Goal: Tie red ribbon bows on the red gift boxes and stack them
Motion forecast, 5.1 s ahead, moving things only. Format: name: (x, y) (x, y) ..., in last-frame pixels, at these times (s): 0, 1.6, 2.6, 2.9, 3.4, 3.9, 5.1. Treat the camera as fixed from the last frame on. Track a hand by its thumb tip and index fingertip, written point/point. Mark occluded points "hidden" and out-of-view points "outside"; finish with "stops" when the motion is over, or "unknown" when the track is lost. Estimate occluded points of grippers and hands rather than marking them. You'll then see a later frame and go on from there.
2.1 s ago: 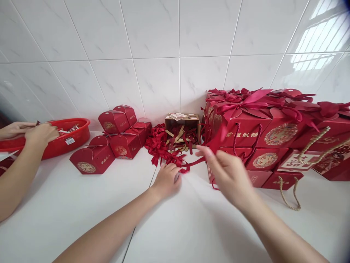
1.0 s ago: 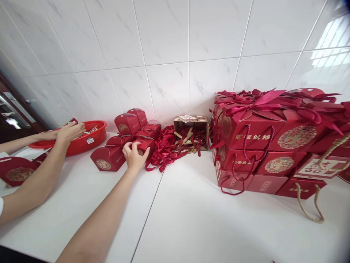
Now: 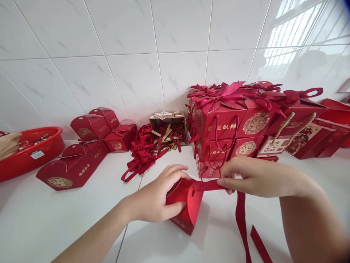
small red gift box with petal flaps: (185, 205) (181, 206) (181, 211) (182, 212) (182, 214) (183, 217) (201, 242)
red satin ribbon: (238, 197) (220, 196) (205, 211) (206, 210) (206, 214) (203, 207) (208, 193)
left hand: (178, 206)/(192, 183) (171, 185)/(172, 178) (167, 180)/(170, 168) (168, 185)/(173, 170) (166, 174)/(170, 170) (178, 181)/(175, 181) (159, 174)/(168, 172)
right hand: (217, 183)/(230, 195) (229, 161)/(226, 179) (185, 186)/(192, 194) (187, 187)/(195, 192) (180, 180)/(182, 186) (209, 208)/(215, 216) (250, 184)/(235, 179)

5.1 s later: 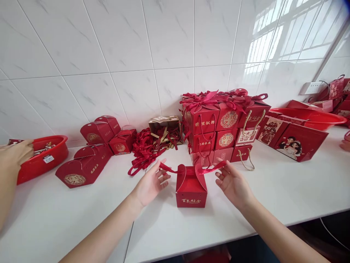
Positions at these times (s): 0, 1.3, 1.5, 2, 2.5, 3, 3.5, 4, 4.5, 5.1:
small red gift box with petal flaps: (191, 188) (191, 188) (191, 188) (202, 184) (189, 184) (193, 189) stops
red satin ribbon: (198, 170) (189, 158) (191, 158) (182, 152) (186, 173) (189, 175) (189, 175) (189, 175) (195, 178) (191, 177)
left hand: (161, 160)/(167, 160) (184, 149)/(174, 159) (185, 148)/(187, 159) unknown
right hand: (225, 160)/(217, 160) (198, 153)/(191, 159) (202, 153)/(190, 154) (227, 149)/(225, 161) (243, 179)/(234, 171) (247, 207)/(239, 177) (251, 207)/(238, 181) (248, 212)/(236, 201) (206, 185)/(205, 174) (197, 168)/(203, 166)

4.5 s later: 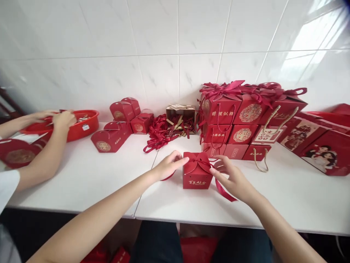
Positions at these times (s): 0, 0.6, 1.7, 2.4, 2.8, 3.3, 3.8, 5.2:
small red gift box with petal flaps: (197, 172) (196, 171) (197, 174) (192, 178) (190, 174) (191, 177) (192, 176) (261, 159)
red satin ribbon: (201, 164) (198, 162) (200, 156) (199, 161) (191, 167) (191, 168) (192, 167) (267, 150)
left hand: (188, 159)/(183, 162) (192, 163)/(182, 162) (196, 153)/(205, 153) (194, 159)/(201, 164) (182, 160)/(181, 164) (181, 160)/(176, 166) (182, 162)/(177, 169) (155, 150)/(156, 152)
right hand: (212, 169)/(212, 160) (205, 152)/(211, 153) (196, 154)/(200, 162) (201, 165)/(202, 166) (211, 167)/(211, 169) (213, 169)/(213, 172) (207, 176)/(204, 166) unknown

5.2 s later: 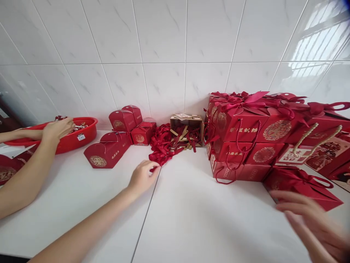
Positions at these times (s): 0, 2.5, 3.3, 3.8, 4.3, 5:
small red gift box with petal flaps: (103, 154) (103, 154) (117, 163) (192, 220) (193, 225) (195, 227)
red satin ribbon: (160, 161) (191, 165) (216, 191) (263, 237) (235, 210) (220, 230)
left hand: (159, 168)/(161, 170) (187, 180)/(191, 179) (116, 161)/(102, 152) (178, 224)/(194, 186) (192, 206)/(199, 207) (196, 188)/(196, 198)

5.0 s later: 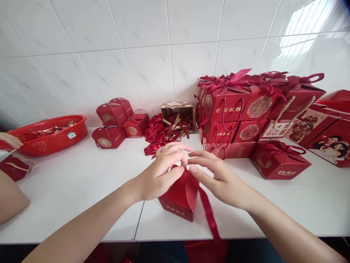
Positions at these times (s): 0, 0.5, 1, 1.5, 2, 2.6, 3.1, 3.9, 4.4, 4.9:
small red gift box with petal flaps: (180, 194) (181, 191) (183, 195) (187, 196) (188, 195) (193, 196) stops
red satin ribbon: (203, 196) (227, 165) (195, 195) (197, 193) (202, 187) (209, 182) (208, 186) (204, 186) (204, 179) (198, 182)
left hand: (182, 166)/(183, 174) (169, 185)/(167, 181) (164, 175)/(160, 181) (166, 172)/(167, 173) (150, 172)/(148, 173) (181, 181)/(173, 189) (177, 179)/(168, 184) (171, 196)/(166, 210) (156, 172)/(157, 165) (150, 169)/(151, 160)
right hand: (191, 170)/(184, 170) (285, 108)/(278, 130) (183, 178)/(187, 191) (181, 174)/(184, 188) (208, 182)/(214, 191) (217, 178)/(219, 180) (219, 187)/(221, 192) (224, 212)/(229, 226) (243, 163)/(233, 162) (235, 165)/(233, 164)

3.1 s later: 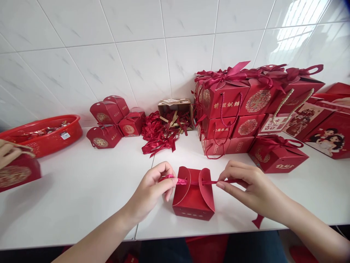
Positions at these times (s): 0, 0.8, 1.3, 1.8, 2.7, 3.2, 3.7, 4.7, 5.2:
red satin ribbon: (208, 183) (203, 183) (203, 176) (198, 180) (202, 181) (200, 186) (194, 115) (186, 159) (186, 153)
left hand: (176, 178)/(167, 183) (170, 195)/(166, 209) (155, 171)/(155, 164) (148, 168)/(149, 159) (162, 116)/(163, 120) (167, 104)/(173, 114) (191, 114)/(195, 127) (179, 144)/(178, 143) (179, 140)/(186, 144)
right hand: (219, 183)/(220, 188) (224, 208)/(230, 222) (243, 159)/(232, 158) (234, 161)/(233, 160) (242, 111)/(229, 106) (230, 109)/(215, 109) (206, 118)/(202, 117) (207, 151)/(191, 152) (208, 150)/(189, 145)

